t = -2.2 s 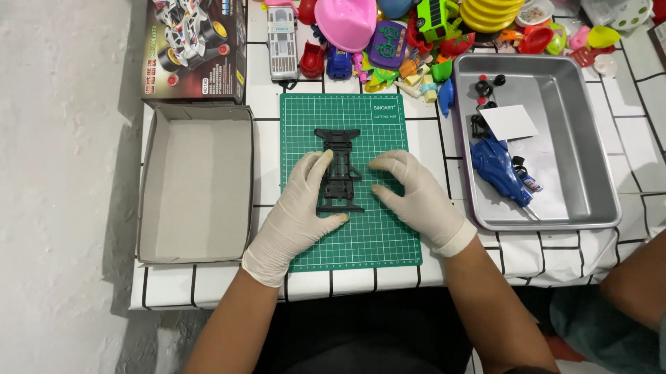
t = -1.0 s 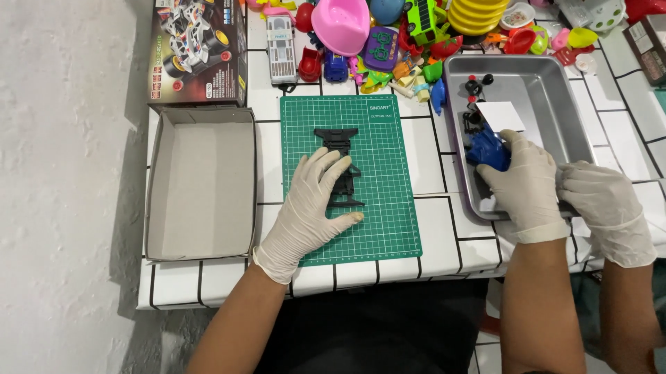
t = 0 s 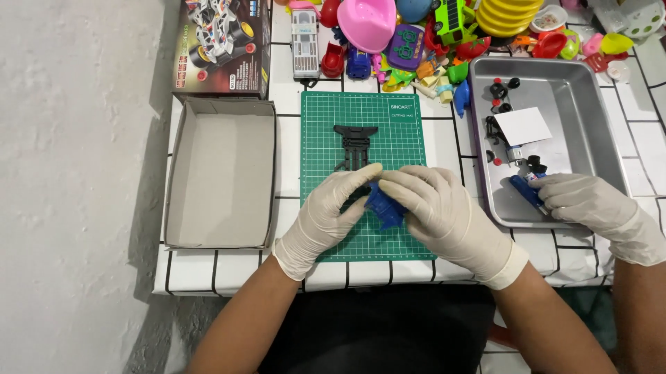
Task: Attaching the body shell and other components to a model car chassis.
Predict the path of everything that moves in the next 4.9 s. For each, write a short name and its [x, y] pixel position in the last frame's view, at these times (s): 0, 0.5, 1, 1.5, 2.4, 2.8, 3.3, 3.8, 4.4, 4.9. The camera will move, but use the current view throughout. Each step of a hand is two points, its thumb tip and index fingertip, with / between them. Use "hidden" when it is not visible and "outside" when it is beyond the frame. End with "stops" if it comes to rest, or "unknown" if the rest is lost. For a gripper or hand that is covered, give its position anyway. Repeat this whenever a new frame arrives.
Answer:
blue car body shell: [386, 205] [393, 183] [388, 168] [398, 156] [401, 159] [408, 159] stops
left hand: [368, 195]/[377, 168] [372, 193]/[372, 170] [374, 190]/[368, 169] [381, 195]/[379, 164] [369, 207]/[365, 167] [369, 207]/[365, 167] [371, 208]/[368, 168] [371, 209]/[367, 169] [379, 201]/[369, 163] [368, 182]/[365, 169]
right hand: [419, 200]/[384, 182] [421, 187]/[390, 177] [384, 212]/[399, 161] [403, 198]/[417, 168] [411, 192]/[419, 172] [410, 194]/[417, 170] [410, 194]/[415, 170] [410, 193]/[415, 171] [416, 198]/[420, 169] [513, 149]/[508, 138]

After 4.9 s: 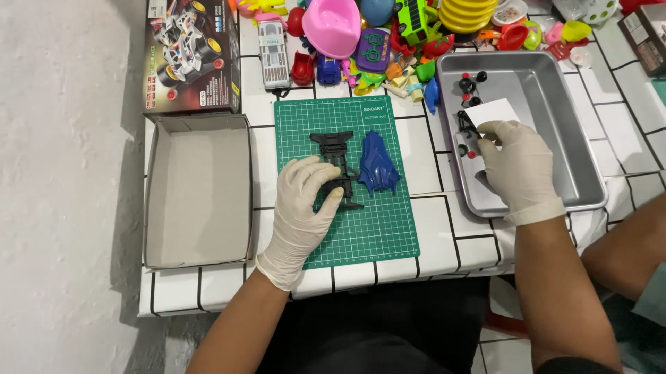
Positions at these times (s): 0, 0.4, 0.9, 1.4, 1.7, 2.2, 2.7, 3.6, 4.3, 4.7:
sticker sheet with white back: [492, 113] [485, 113] [490, 118] [533, 114] [506, 132] [532, 134] stops
long black plastic cover piece: [467, 123] [467, 123] [467, 123] [467, 123] [467, 123] [483, 137] [507, 126] [340, 114] [333, 110] [328, 108]
small black plastic clip: hidden hidden hidden hidden hidden hidden [465, 109] [322, 106] stops
left hand: [342, 185]/[338, 172] [424, 165]/[418, 152] [470, 135]/[462, 130] [458, 125]/[457, 126] [456, 127]/[460, 125] [457, 121]/[460, 121] [459, 115]/[461, 112] [315, 109]/[311, 112] [319, 113]/[311, 104] [317, 112]/[316, 106]
right hand: [485, 140]/[480, 130] [486, 131]/[481, 122] [484, 131]/[488, 127] [564, 110]/[568, 104] [498, 127]/[501, 123] [488, 136]/[483, 135] [511, 128]/[509, 122] [349, 117]/[345, 108] [341, 116]/[336, 103] [337, 115]/[336, 107]

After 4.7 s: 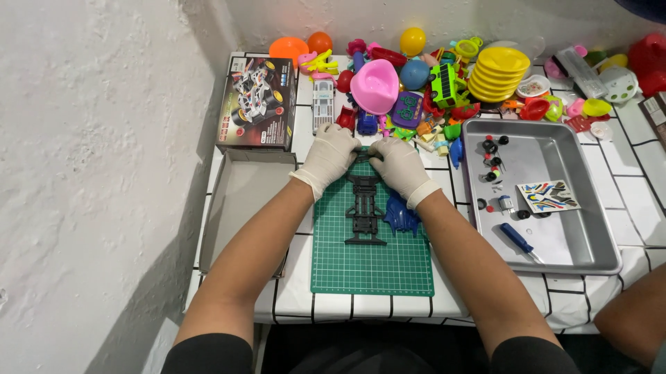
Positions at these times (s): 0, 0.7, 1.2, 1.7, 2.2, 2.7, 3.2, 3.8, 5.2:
black rubber tire: [488, 145] [488, 145] [488, 145] [485, 144] [482, 143] [479, 141] [399, 145] [404, 153] [397, 157]
black wheel hub: [490, 177] [490, 177] [490, 177] [494, 179] [495, 180] [500, 162] [429, 163] [418, 167] [412, 170]
left hand: [355, 156]/[355, 150] [379, 161]/[380, 149] [474, 173]/[472, 165] [488, 148]/[492, 144] [491, 146]/[495, 144] [475, 152]/[479, 134] [400, 152]/[406, 138] [399, 159]/[405, 153] [486, 170]/[486, 170]
right hand: [372, 161]/[372, 154] [427, 167]/[423, 159] [505, 186]/[500, 174] [494, 183]/[494, 176] [491, 185]/[495, 178] [492, 167]/[498, 153] [425, 167]/[427, 153] [416, 170]/[414, 163] [501, 166]/[497, 157]

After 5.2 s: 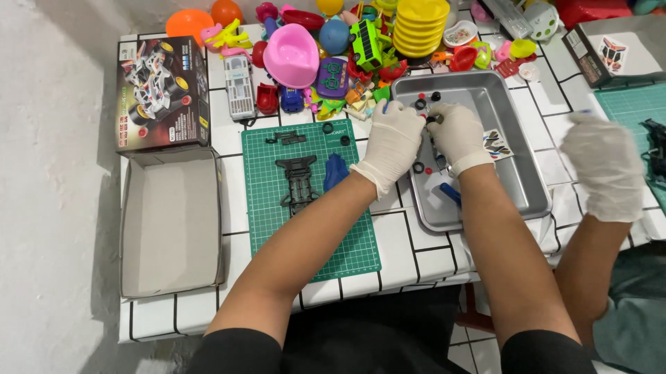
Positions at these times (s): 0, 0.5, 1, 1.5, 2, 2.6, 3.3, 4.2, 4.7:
black rubber tire: [419, 105] [401, 100] [382, 95] [360, 89] [324, 132] [327, 139] [329, 135] [328, 133] [323, 134]
black wheel hub: [431, 119] [439, 121] [438, 121] [402, 109] [344, 125] stops
left hand: [417, 129]/[416, 129] [415, 108]/[422, 109] [415, 104]/[422, 104] [362, 95]/[367, 84] [324, 142]/[324, 131] [324, 146]/[325, 136] [329, 141]/[327, 125] [330, 141]/[324, 134] [323, 141]/[320, 134]
right hand: [434, 122]/[430, 113] [438, 128]/[441, 117] [437, 125]/[437, 115] [403, 117]/[400, 100] [353, 126]/[343, 118] [349, 129]/[343, 120] [343, 142]/[338, 126] stops

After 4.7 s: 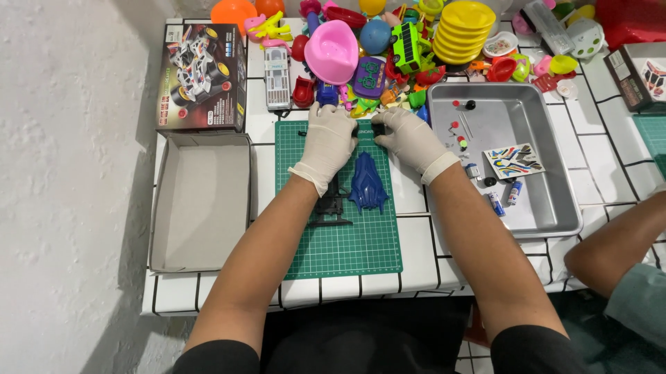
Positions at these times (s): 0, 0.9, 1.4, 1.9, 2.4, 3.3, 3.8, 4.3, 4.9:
black rubber tire: [449, 173] [449, 173] [423, 158] [397, 142] [370, 127] [366, 124] hidden hidden [364, 126]
black wheel hub: [470, 105] [470, 105] [470, 105] [472, 107] [398, 134] [382, 141] stops
black wheel hub: [490, 182] [490, 182] [490, 182] [490, 182] [490, 182] [490, 182] [490, 182] [492, 178] [410, 129]
left hand: [355, 139]/[352, 131] [360, 136]/[354, 124] [446, 167]/[448, 163] [446, 166]/[452, 165] [367, 135]/[374, 120] [361, 130]/[365, 118] [356, 127]/[368, 124] [357, 133]/[362, 123] [354, 132]/[356, 116]
right hand: [377, 140]/[372, 122] [468, 148]/[469, 138] [477, 113]/[470, 98] [471, 112]/[471, 103] [401, 141]/[395, 126] [387, 149]/[387, 134] [501, 159]/[496, 151] [493, 186]/[491, 175] [413, 138]/[405, 121]

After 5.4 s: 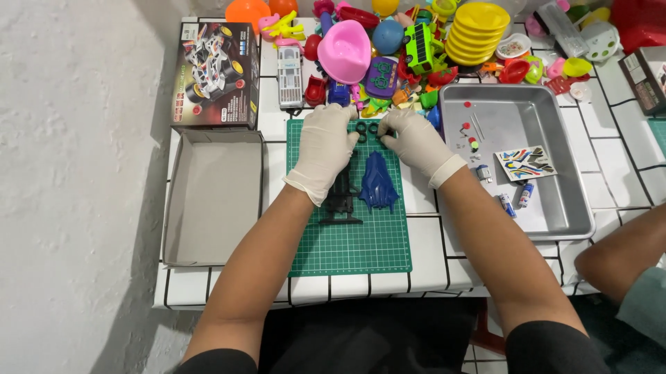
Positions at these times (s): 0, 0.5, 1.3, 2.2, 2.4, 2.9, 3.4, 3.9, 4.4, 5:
black rubber tire: hidden hidden hidden [539, 182] [510, 177] [418, 159] [373, 145] stops
left hand: [354, 137]/[355, 121] [357, 139]/[359, 122] [380, 150]/[382, 145] [324, 246]/[327, 238] [316, 250]/[321, 242] [314, 248]/[317, 235] [311, 247]/[308, 230] [311, 249]/[305, 227] [348, 236]/[350, 226] [460, 168]/[462, 170]
right hand: [385, 138]/[382, 132] [382, 141]/[384, 136] [491, 169]/[485, 165] [520, 180]/[528, 182] [529, 187]/[525, 197] [422, 166]/[423, 156] [373, 149]/[376, 133] [371, 144]/[371, 136] [482, 136]/[473, 138] [474, 138]/[468, 137]

